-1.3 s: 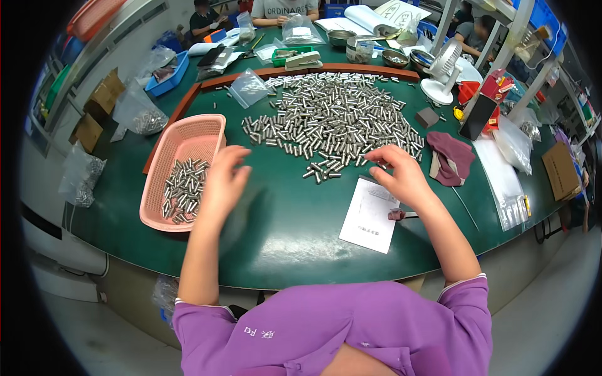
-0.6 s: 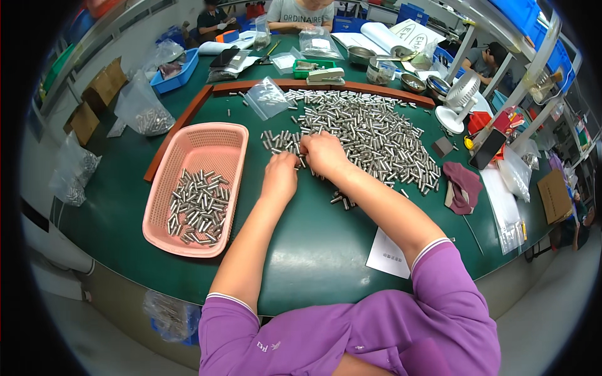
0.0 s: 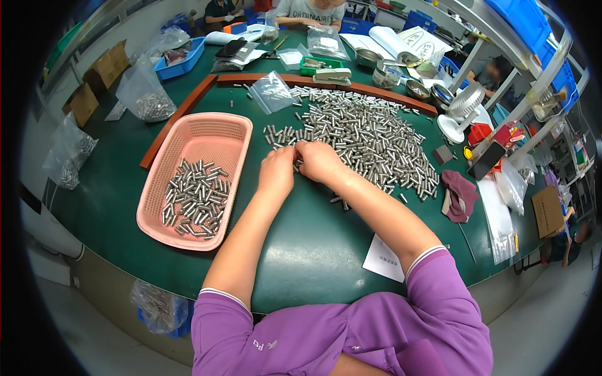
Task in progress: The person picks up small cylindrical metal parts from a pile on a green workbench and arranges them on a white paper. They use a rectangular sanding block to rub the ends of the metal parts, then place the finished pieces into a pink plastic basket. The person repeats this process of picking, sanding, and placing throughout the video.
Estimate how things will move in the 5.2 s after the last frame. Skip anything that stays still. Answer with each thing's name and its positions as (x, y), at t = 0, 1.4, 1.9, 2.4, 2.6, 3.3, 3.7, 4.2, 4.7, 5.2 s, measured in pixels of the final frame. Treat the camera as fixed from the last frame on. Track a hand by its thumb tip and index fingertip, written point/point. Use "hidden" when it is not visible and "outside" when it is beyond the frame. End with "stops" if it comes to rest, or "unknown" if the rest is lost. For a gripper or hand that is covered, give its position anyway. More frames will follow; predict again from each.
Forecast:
small bunch of metal cylinders: (297, 163) (296, 168) (360, 215) (375, 245) (377, 245) (334, 238) (328, 238) (327, 240) (326, 236) (346, 248)
white paper slip: (385, 256) (385, 256) (385, 256) (385, 256) (385, 256) (385, 244) (419, 211) (374, 258) (365, 242) (370, 256)
left hand: (286, 164)/(291, 157) (294, 181)/(290, 167) (358, 225)/(358, 209) (369, 255)/(373, 237) (374, 257)/(378, 237) (339, 245)/(341, 230) (333, 244)/(333, 230) (331, 246)/(330, 232) (330, 242)/(329, 228) (342, 261)/(348, 235)
right hand: (303, 164)/(299, 158) (304, 177)/(297, 163) (394, 224)/(392, 206) (390, 256)/(391, 240) (390, 252)/(389, 241) (388, 279)/(388, 270) (440, 230)/(445, 205) (394, 286)/(400, 262) (357, 269)/(369, 243) (356, 257)/(350, 232)

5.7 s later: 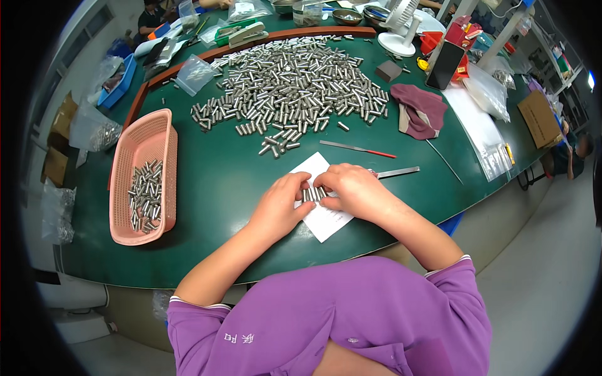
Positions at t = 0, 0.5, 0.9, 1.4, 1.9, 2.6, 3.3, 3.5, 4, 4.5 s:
small bunch of metal cylinders: (314, 194) (312, 197) (301, 198) (316, 196) (322, 200) (315, 199) stops
flat metal tool with pink wrapped handle: (391, 173) (391, 173) (391, 173) (391, 173) (383, 174) (349, 143) (384, 149) (383, 148) (374, 148) (375, 154)
left hand: (310, 206)/(308, 178) (290, 213)/(290, 199) (285, 210)/(284, 197) (293, 207)/(301, 194) (311, 214)/(326, 190) (309, 191)/(309, 185) (308, 191)/(307, 187) (309, 191)/(308, 187) (310, 192)/(310, 187) (311, 196)/(314, 185)
right hand: (327, 201)/(319, 186) (335, 204)/(318, 184) (333, 205)/(319, 188) (348, 200)/(333, 186) (377, 183)/(368, 169) (321, 150)/(333, 132) (366, 120)/(344, 160) (369, 120)/(346, 157) (360, 120)/(339, 154) (365, 123)/(344, 155)

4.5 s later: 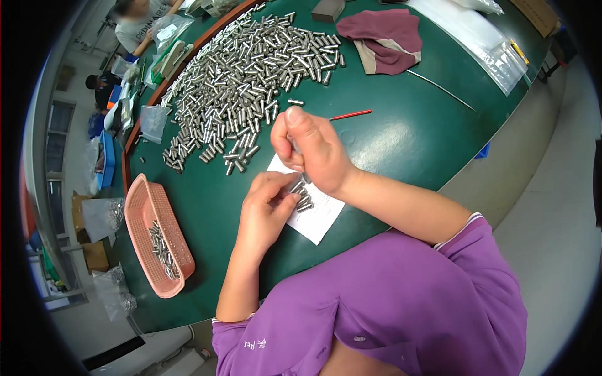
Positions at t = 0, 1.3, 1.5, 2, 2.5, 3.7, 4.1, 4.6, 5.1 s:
flat metal tool with pink wrapped handle: (299, 157) hidden hidden hidden hidden hidden hidden (371, 138) (368, 143)
left hand: (294, 195)/(293, 182) (297, 199)/(294, 180) (297, 198)/(293, 180) (299, 204)/(294, 180) (304, 204)/(293, 179) (306, 204)/(296, 178) (306, 203)/(294, 178) (301, 201)/(302, 176) (312, 211)/(291, 178)
right hand: (286, 108)/(287, 154) (296, 125)/(295, 171) (298, 124)/(297, 170) (286, 134)/(289, 176) (303, 130)/(301, 174) (284, 146)/(290, 183) (305, 161)/(327, 166) (333, 165)/(328, 156) (324, 202)/(306, 189)

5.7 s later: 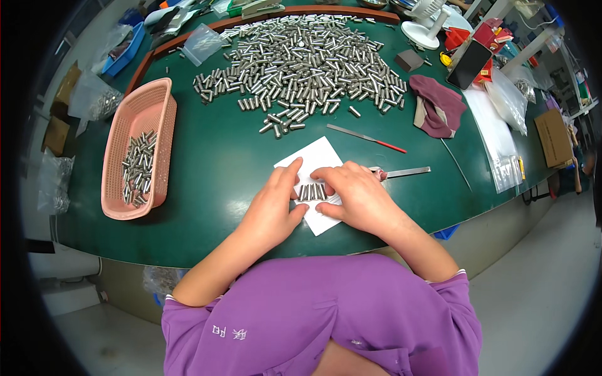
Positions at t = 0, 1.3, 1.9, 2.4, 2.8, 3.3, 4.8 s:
small bunch of metal cylinders: (312, 192) (337, 187) (313, 195) (317, 191) (309, 193) (311, 193) (324, 192)
single metal cylinder: hidden hidden hidden hidden hidden (301, 194) (306, 178)
left hand: (302, 208)/(301, 161) (309, 211)/(303, 153) (307, 213)/(301, 154) (310, 206)/(306, 152) (287, 206)/(288, 154) (291, 206)/(293, 155) (305, 191)/(286, 143)
right hand: (325, 206)/(318, 180) (358, 181)/(343, 163) (327, 208)/(318, 185) (329, 204)/(325, 182) (329, 202)/(319, 177) (336, 183)/(326, 172) (337, 184)/(319, 177)

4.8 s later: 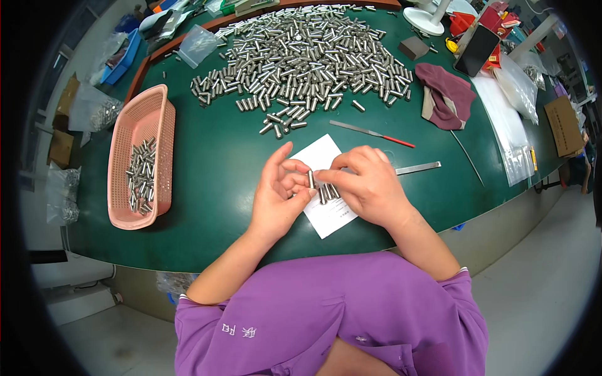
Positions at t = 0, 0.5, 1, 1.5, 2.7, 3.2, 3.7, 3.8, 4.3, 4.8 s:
dark rectangular sanding block: (413, 48) (413, 48) (413, 48) (413, 48) (413, 48) (413, 48) (410, 44) (406, 6) outside outside
single metal cylinder: (310, 179) (309, 177) (303, 173) (304, 175) (314, 197) hidden hidden hidden hidden hidden
left hand: (310, 191)/(287, 142) (308, 189)/(284, 141) (304, 182)/(286, 141) (303, 182)/(292, 145) (318, 209)/(313, 156) (311, 207)/(305, 159) (231, 244)/(207, 226) (236, 244)/(210, 227) (240, 245)/(221, 225) (241, 253)/(224, 233)
right hand: (342, 183)/(323, 177) (343, 179)/(324, 167) (353, 167)/(337, 154) (339, 176)/(325, 166) (345, 201)/(351, 187) (408, 137)/(406, 112) (407, 49)/(416, 38) (410, 16)/(408, 14) outside outside

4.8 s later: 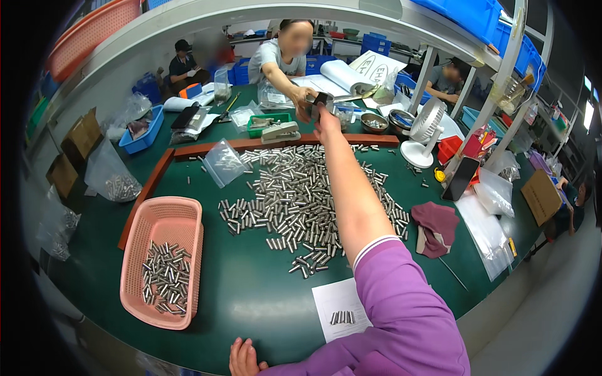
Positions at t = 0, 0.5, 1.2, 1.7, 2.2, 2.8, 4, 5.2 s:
maroon cloth: (435, 228) (435, 228) (434, 225) (368, 258) (306, 300) (278, 320) (461, 224) (426, 246)
left hand: (265, 362)/(250, 345) (265, 359)/(249, 341) (251, 352)/(231, 330) (316, 260)/(334, 245) (311, 274)/(314, 264) (274, 284)/(288, 275) (315, 324)/(315, 296) (321, 323)/(326, 281)
right hand: (317, 101)/(318, 111) (340, 125)/(347, 124) (420, 219)/(423, 209) (363, 265)/(369, 235) (307, 276)/(303, 266) (295, 319)/(292, 302) (455, 209)/(462, 195) (345, 322)/(340, 305)

